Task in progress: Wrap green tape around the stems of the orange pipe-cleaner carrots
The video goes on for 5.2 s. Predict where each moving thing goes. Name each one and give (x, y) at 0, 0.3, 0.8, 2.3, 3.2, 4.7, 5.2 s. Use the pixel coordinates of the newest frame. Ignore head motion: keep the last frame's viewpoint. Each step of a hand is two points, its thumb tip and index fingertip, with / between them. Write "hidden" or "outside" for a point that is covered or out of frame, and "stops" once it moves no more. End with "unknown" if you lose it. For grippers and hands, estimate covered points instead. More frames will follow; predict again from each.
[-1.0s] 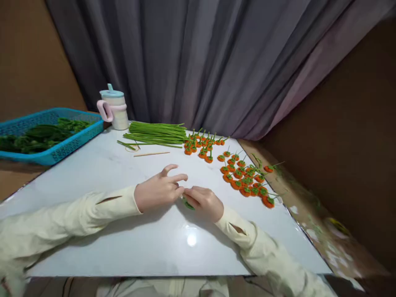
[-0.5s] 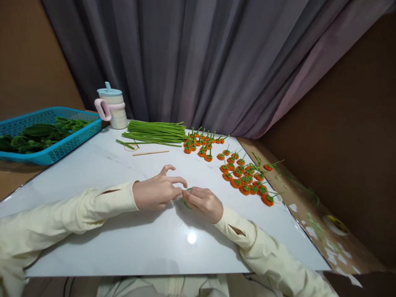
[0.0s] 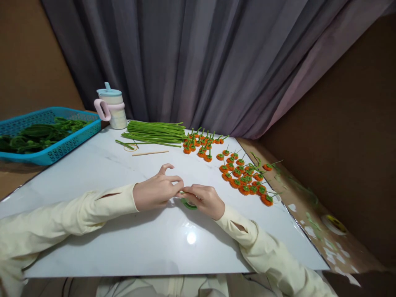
right hand: (184, 195)/(180, 194) (184, 196)/(181, 197) (185, 197)/(178, 197) (186, 197)/(182, 190) (201, 222)/(190, 205) unknown

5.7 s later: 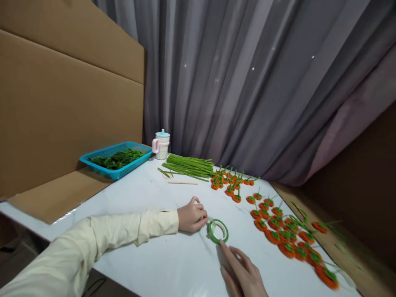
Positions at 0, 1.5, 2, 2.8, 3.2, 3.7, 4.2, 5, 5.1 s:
left hand: (207, 221)/(203, 223) (213, 223)/(206, 230) (213, 222)/(205, 228) (212, 225)/(202, 230) (213, 224)/(204, 229) (211, 214)/(209, 224) (212, 222)/(211, 226) (207, 227)/(207, 228) (206, 225)/(207, 229)

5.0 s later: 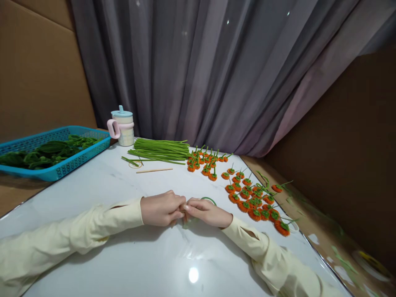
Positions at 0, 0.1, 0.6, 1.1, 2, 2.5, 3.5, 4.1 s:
orange pipe-cleaner carrot: hidden hidden hidden (168, 219) (170, 218) (171, 218) (170, 207) hidden
left hand: (181, 214)/(181, 217) (180, 213)/(180, 217) (175, 205)/(177, 212) (183, 211)/(176, 224) (179, 199)/(180, 208) (189, 211)/(181, 219) (186, 207)/(181, 212) (183, 212)/(184, 215)
right hand: (187, 207)/(189, 221) (186, 211)/(189, 221) (183, 212)/(186, 215) (192, 221)/(186, 214) (193, 209)/(187, 204) (190, 207)/(189, 208) (192, 190)/(190, 207) (186, 213)/(191, 226)

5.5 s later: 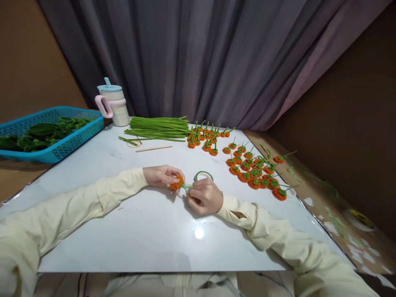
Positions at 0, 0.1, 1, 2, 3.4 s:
right hand: (188, 195)/(199, 203) (187, 196)/(198, 201) (186, 193)/(190, 199) (186, 184)/(187, 194) (187, 191)/(182, 199)

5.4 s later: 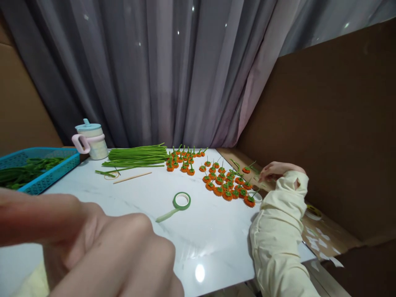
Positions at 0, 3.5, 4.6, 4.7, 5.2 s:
orange pipe-cleaner carrot: hidden (158, 182) (158, 182) (158, 182) (158, 191)
right hand: (260, 173)/(265, 176) (181, 136)/(174, 140) (156, 214)/(159, 214) (160, 212)/(163, 212) (164, 206)/(167, 210)

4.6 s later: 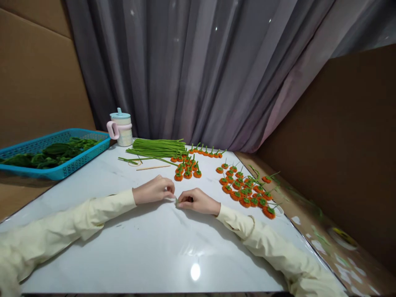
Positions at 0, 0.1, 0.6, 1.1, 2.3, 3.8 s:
orange pipe-cleaner carrot: (178, 177) (178, 177) (178, 185) (179, 194) (180, 199) (182, 204)
left hand: (175, 194)/(172, 193) (177, 186)/(177, 179) (180, 190)/(178, 185) (181, 198)/(179, 194) (182, 207)/(183, 196) (179, 206)/(186, 204)
right hand: (177, 206)/(178, 206) (180, 204)/(182, 206) (185, 200)/(186, 204) stops

